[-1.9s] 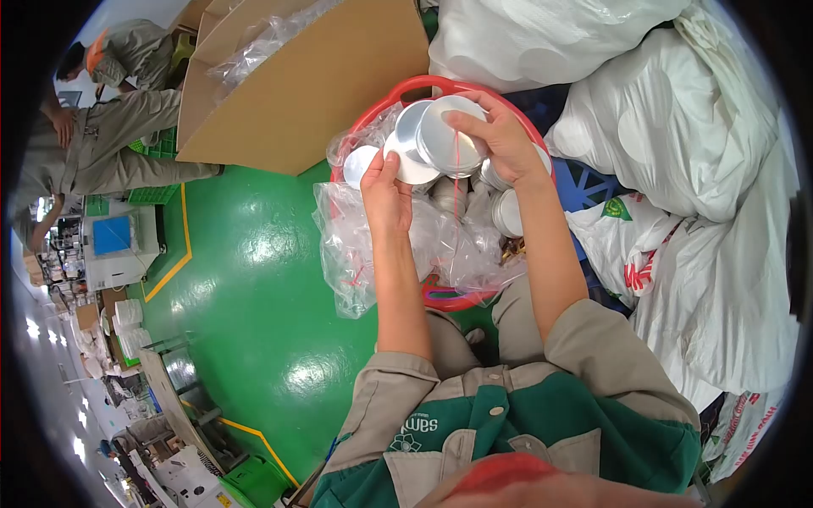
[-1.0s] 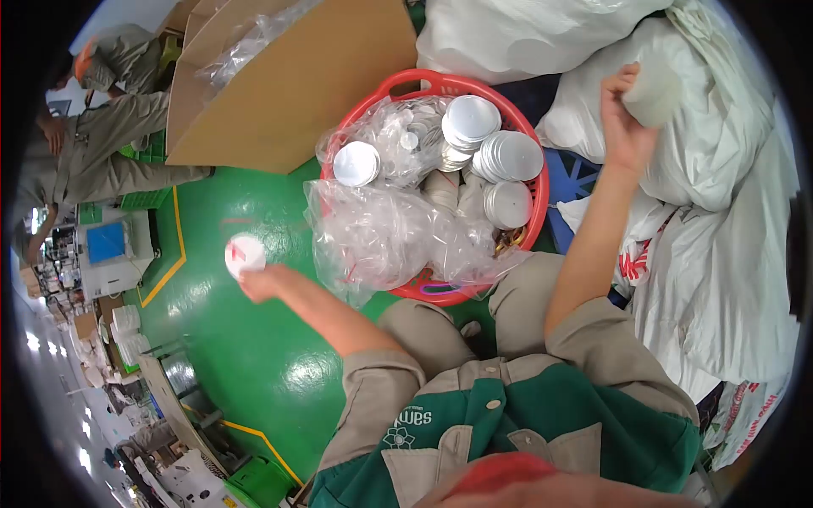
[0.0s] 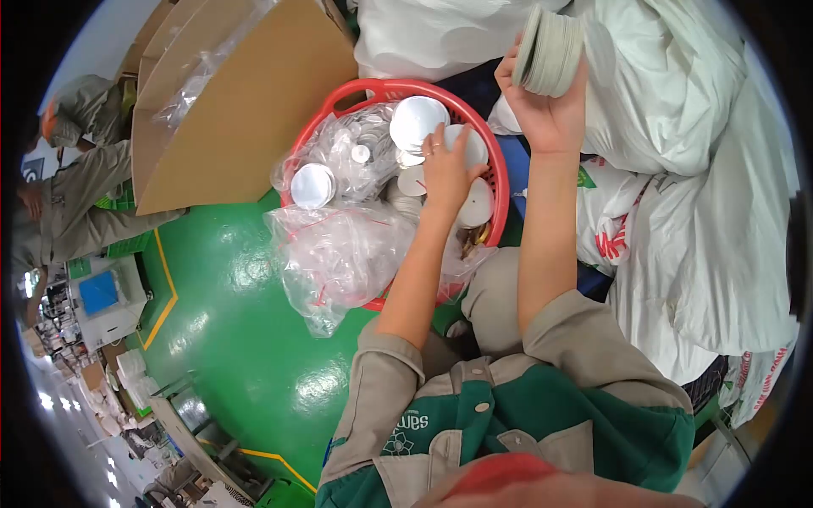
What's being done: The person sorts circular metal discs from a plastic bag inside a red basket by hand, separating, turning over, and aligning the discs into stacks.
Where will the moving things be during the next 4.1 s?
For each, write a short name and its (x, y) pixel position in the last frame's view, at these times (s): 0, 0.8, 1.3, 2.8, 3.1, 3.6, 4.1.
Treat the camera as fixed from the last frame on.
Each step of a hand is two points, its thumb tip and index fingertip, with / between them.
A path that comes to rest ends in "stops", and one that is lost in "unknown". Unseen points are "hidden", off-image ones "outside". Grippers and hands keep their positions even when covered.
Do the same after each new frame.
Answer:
stack of silver metal discs: (550, 52) (340, 149) (336, 152) (320, 162) (313, 169) (309, 169) (294, 182)
left hand: (481, 169)/(467, 127) (302, 172)/(330, 137) (310, 184)/(331, 144) (328, 179)/(316, 152) (331, 178)/(320, 155) (305, 183)/(301, 165) (288, 193)/(281, 185)
right hand: (576, 49)/(546, 30) (343, 125)/(344, 111) (340, 126)/(341, 111) (393, 86)/(393, 89) (377, 95)/(385, 96) (352, 120)/(357, 115) (364, 149)/(347, 121)

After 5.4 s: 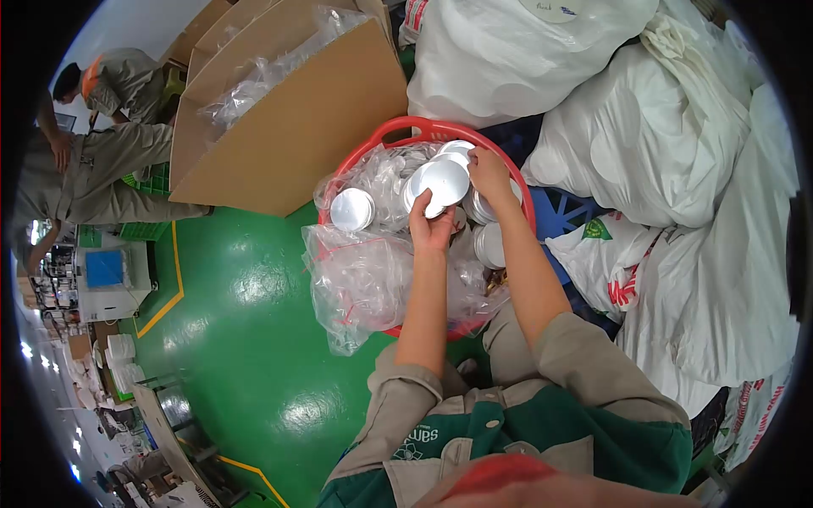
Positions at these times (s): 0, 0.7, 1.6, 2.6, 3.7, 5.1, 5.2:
stack of silver metal discs: (436, 185) (431, 181) (430, 184) (392, 188) (370, 207) (374, 206) (397, 204)
metal disc with centre hole: hidden (439, 178) (466, 165) (460, 126) (404, 196) (329, 222) (324, 224)
left hand: (428, 192)/(426, 183) (421, 190)/(420, 175) (417, 193)/(418, 182) (384, 199)/(380, 182) (374, 219)/(371, 195) (377, 220)/(371, 201) (412, 222)/(411, 204)
right hand: (472, 165)/(472, 155) (465, 140)/(463, 136) (485, 149)/(484, 145) (485, 128)/(487, 109) (401, 194)/(409, 169) (444, 155)/(442, 151) (443, 182)/(418, 173)

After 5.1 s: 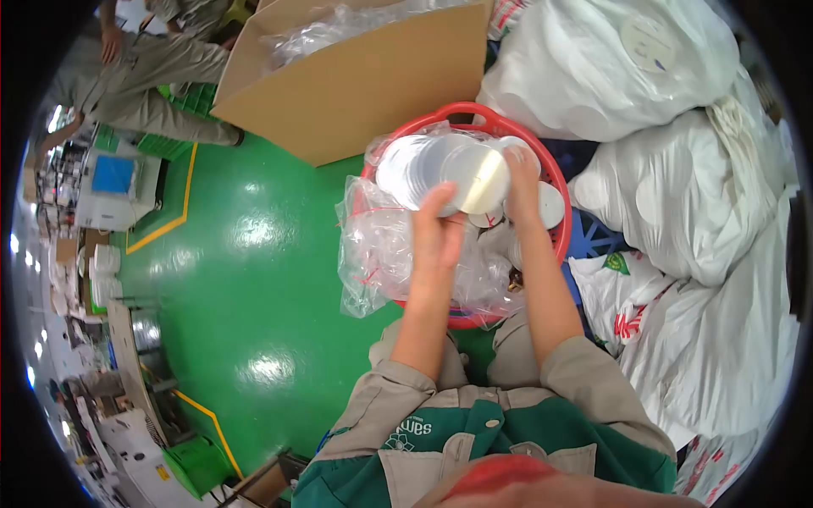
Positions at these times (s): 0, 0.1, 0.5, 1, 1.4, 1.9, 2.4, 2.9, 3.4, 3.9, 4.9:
stack of silver metal discs: (445, 173) (471, 178) (475, 180) (445, 173) (434, 171) (448, 172) (454, 178) (455, 173) (455, 177) stops
left hand: (447, 187)/(441, 168) (482, 198)/(482, 182) (479, 203)/(446, 194) (451, 192)/(450, 178) (441, 187)/(432, 163) (448, 186)/(439, 161) (442, 184)/(433, 160) (436, 183)/(423, 158) (428, 175)/(438, 158) (423, 175)/(441, 156) (432, 175)/(441, 155)
right hand: (512, 150)/(509, 145) (504, 174)/(485, 158) (476, 178)/(451, 157) (493, 168)/(475, 163) (469, 178)/(476, 157) (478, 174)/(487, 155) (487, 180)/(501, 165) (534, 165)/(531, 147) (494, 179)/(494, 163) (508, 174)/(509, 157) (504, 176)/(505, 158)

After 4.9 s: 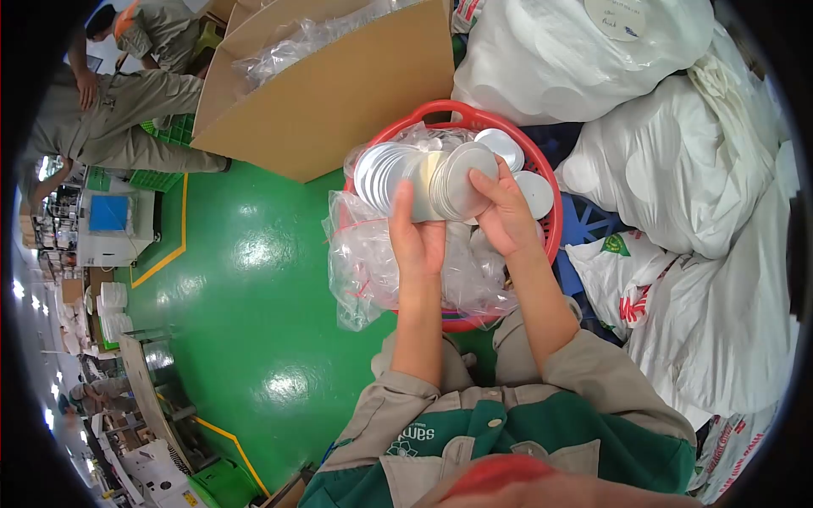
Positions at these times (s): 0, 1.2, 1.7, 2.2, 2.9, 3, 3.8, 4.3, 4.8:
stack of silver metal discs: (432, 182) (432, 181) (437, 178) (456, 177) (414, 198) (400, 208) (461, 196) (475, 220) (500, 164)
left hand: (402, 183)/(410, 160) (392, 184)/(407, 164) (379, 185)/(403, 158) (403, 181)/(416, 173) (401, 192)/(398, 171) (379, 203)/(399, 180) (463, 200)/(437, 191) (475, 220)/(470, 214) (490, 160)/(491, 151)
right hand: (477, 173)/(478, 153) (472, 176)/(468, 155) (474, 174)/(469, 154) (459, 187)/(472, 152) (425, 225)/(421, 182) (409, 240)/(402, 196) (531, 148)/(538, 131) (527, 150)/(524, 141) (542, 149)/(533, 139)

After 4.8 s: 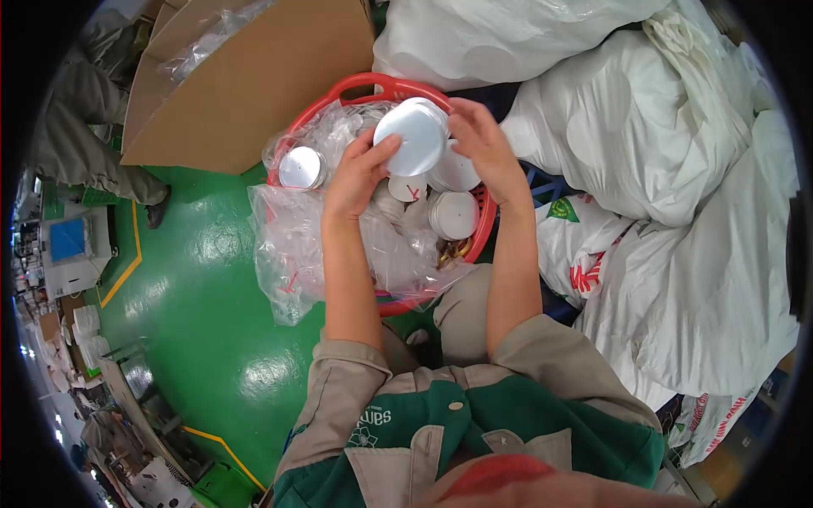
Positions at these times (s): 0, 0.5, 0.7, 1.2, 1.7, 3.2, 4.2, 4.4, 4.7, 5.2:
stack of silver metal discs: (410, 138) (474, 138) (473, 139) (477, 133) (466, 158) (468, 159) (444, 172) stops
stack of wide metal discs: (428, 112) (428, 112) (428, 112) (420, 124) (421, 120) (405, 215) stops
stack of small silver metal discs: hidden hidden hidden hidden hidden (409, 141) (370, 171) (348, 144) (468, 101) (461, 131)
left hand: (395, 136)/(402, 125) (399, 167)/(405, 176) (387, 152)/(392, 163) (398, 125)/(404, 134) (419, 118)/(416, 120) (410, 144)/(394, 141) (355, 171)/(368, 167) (337, 148)/(342, 137) (407, 124)/(409, 117) (421, 135)/(424, 125)
right hand: (456, 116)/(449, 106) (468, 133)/(484, 113) (466, 134)/(483, 112) (468, 129)/(487, 106) (460, 152)/(472, 129) (454, 158)/(459, 132) (392, 239)/(389, 201) (390, 165)/(398, 139) (479, 99)/(487, 99) (476, 125)/(469, 125)

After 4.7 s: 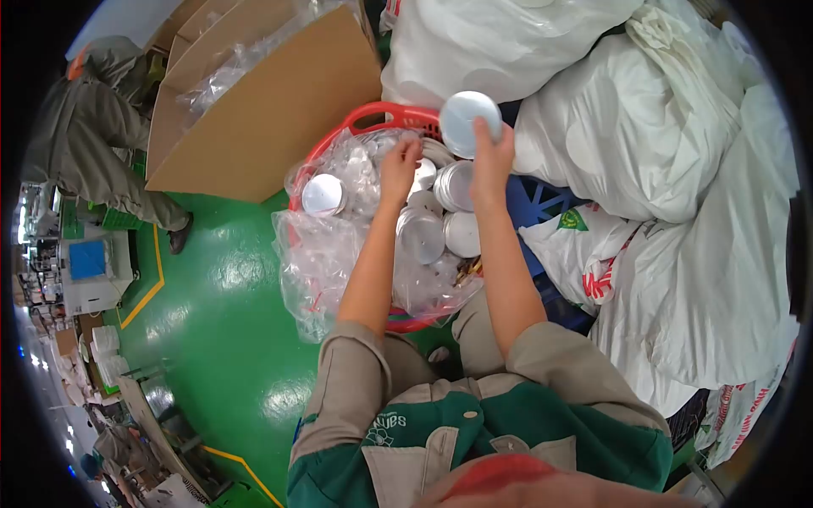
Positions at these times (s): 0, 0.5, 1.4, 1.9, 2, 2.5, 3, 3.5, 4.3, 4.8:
stack of wide metal discs: (420, 235) (420, 235) (420, 235) (424, 235) (424, 235) (428, 235) (429, 235) (430, 239) (406, 253) (406, 253)
stack of small silver metal discs: (470, 123) (468, 152) (411, 155) (447, 133) (453, 131) (442, 135) (440, 136) (442, 137) (370, 180) (365, 188)
thin bunch of wide metal discs: hidden hidden (377, 193) (410, 245) (416, 243) (420, 234) (414, 236) (413, 231) (411, 254) (411, 254)
left hand: (417, 149)/(419, 142) (432, 159)/(434, 149) (359, 206)/(344, 172) (410, 248)/(413, 216) (418, 250)/(418, 221) (425, 265)/(417, 219) (422, 262)/(408, 215) (432, 263)/(420, 217) (320, 199)/(366, 165) (360, 201)/(366, 182)
right hand: (480, 120)/(488, 120) (481, 146)/(475, 145) (427, 141)/(410, 138) (466, 124)/(451, 114) (474, 125)/(456, 117) (462, 127)/(443, 119) (461, 127)/(443, 119) (460, 127)/(444, 120) (377, 170)/(386, 153) (397, 177)/(402, 168)

